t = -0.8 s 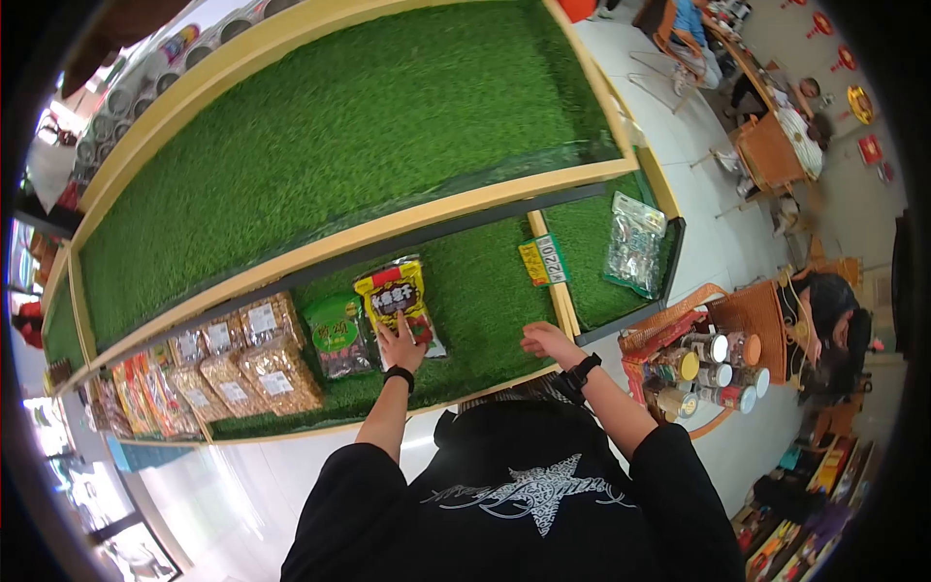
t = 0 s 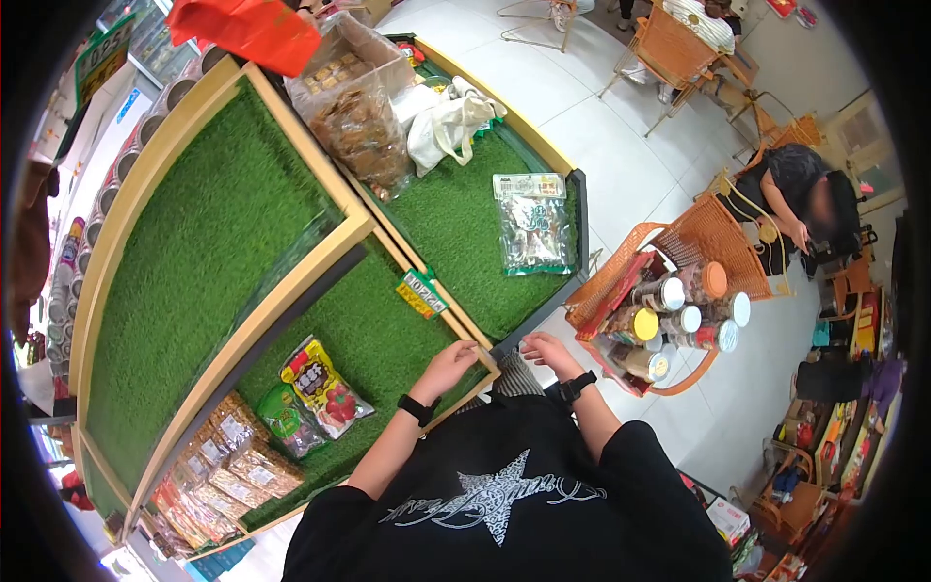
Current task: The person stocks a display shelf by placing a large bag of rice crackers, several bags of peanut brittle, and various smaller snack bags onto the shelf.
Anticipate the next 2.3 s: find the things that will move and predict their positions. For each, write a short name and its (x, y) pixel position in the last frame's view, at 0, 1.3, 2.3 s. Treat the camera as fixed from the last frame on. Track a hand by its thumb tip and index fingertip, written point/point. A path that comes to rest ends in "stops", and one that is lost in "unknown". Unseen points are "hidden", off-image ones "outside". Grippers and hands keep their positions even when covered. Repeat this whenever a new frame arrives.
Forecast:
clear snack bag with green trim: (532, 224) (532, 222) (425, 331)
left hand: (475, 356)/(475, 345) (511, 262)/(505, 268) (401, 394)/(396, 397)
right hand: (529, 338)/(523, 340) (547, 264)/(560, 253) (488, 343)/(477, 319)

